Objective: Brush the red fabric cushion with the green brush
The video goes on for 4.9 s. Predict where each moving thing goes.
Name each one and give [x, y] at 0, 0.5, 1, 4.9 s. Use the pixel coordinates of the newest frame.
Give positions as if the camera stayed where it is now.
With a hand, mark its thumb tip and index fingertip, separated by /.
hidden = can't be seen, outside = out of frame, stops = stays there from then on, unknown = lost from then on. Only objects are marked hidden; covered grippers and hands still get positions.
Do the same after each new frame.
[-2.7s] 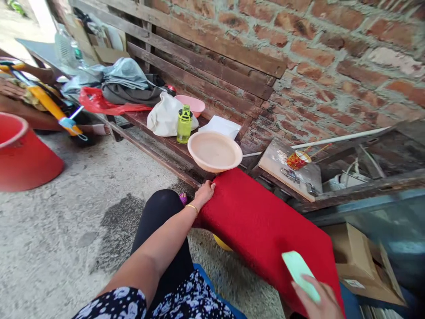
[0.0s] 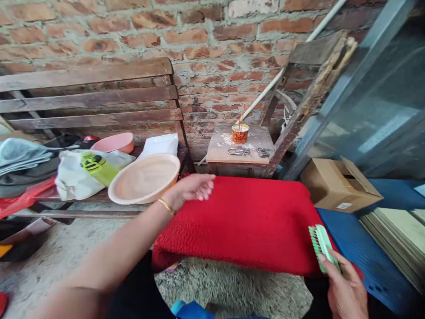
green scrub brush: [323, 248] [335, 254] [292, 271] [226, 215]
right hand: [320, 253]/[325, 248] [331, 258]/[332, 253] [288, 279]/[289, 273] [224, 224]/[230, 218]

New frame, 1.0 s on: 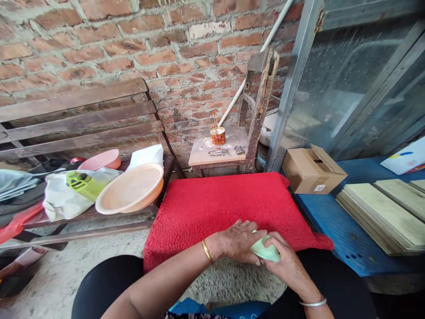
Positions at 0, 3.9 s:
green scrub brush: [265, 248] [208, 210]
left hand: [263, 267]/[268, 235] [161, 220]/[166, 219]
right hand: [262, 256]/[263, 250] [206, 218]/[212, 212]

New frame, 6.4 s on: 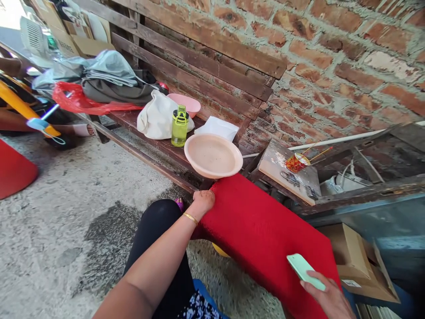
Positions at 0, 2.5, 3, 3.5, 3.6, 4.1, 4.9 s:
green scrub brush: [305, 272] hidden [271, 253] [284, 252] [257, 231] [240, 217] [271, 227]
left hand: [210, 196]/[209, 197] [221, 202]/[212, 188] stops

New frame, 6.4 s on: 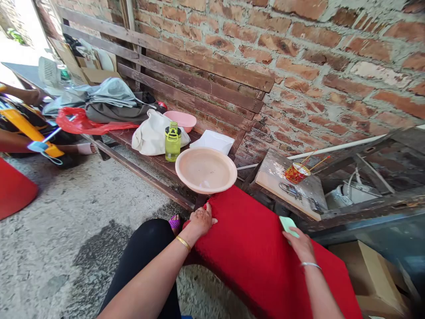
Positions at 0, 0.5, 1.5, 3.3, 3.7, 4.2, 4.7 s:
green scrub brush: [290, 228] [291, 236] hidden outside [289, 308] outside outside

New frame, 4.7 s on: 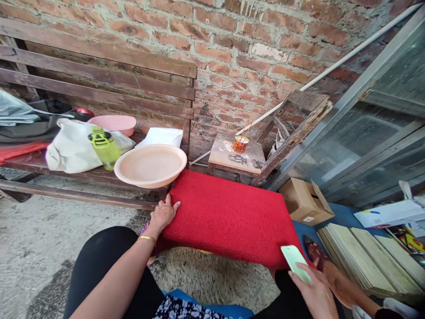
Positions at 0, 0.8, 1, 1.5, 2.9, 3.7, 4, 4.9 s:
green scrub brush: [296, 264] [304, 266] [277, 241] [260, 234] [267, 243] [291, 253] [270, 243] [216, 217]
right hand: [293, 270]/[296, 265] [304, 276]/[303, 263] [280, 255]/[276, 239] [269, 249]/[259, 228] [272, 255]/[267, 243] [296, 267]/[291, 257] unknown

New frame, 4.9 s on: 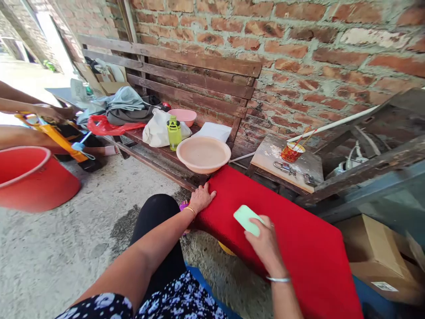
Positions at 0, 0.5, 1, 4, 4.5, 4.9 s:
green scrub brush: [248, 221] [325, 269] [237, 205] [245, 193] [303, 221] [282, 201]
right hand: [252, 234]/[249, 224] [326, 275]/[325, 269] [240, 218]/[240, 208] [243, 199]/[245, 195] [301, 224]/[305, 225] [269, 199]/[273, 198]

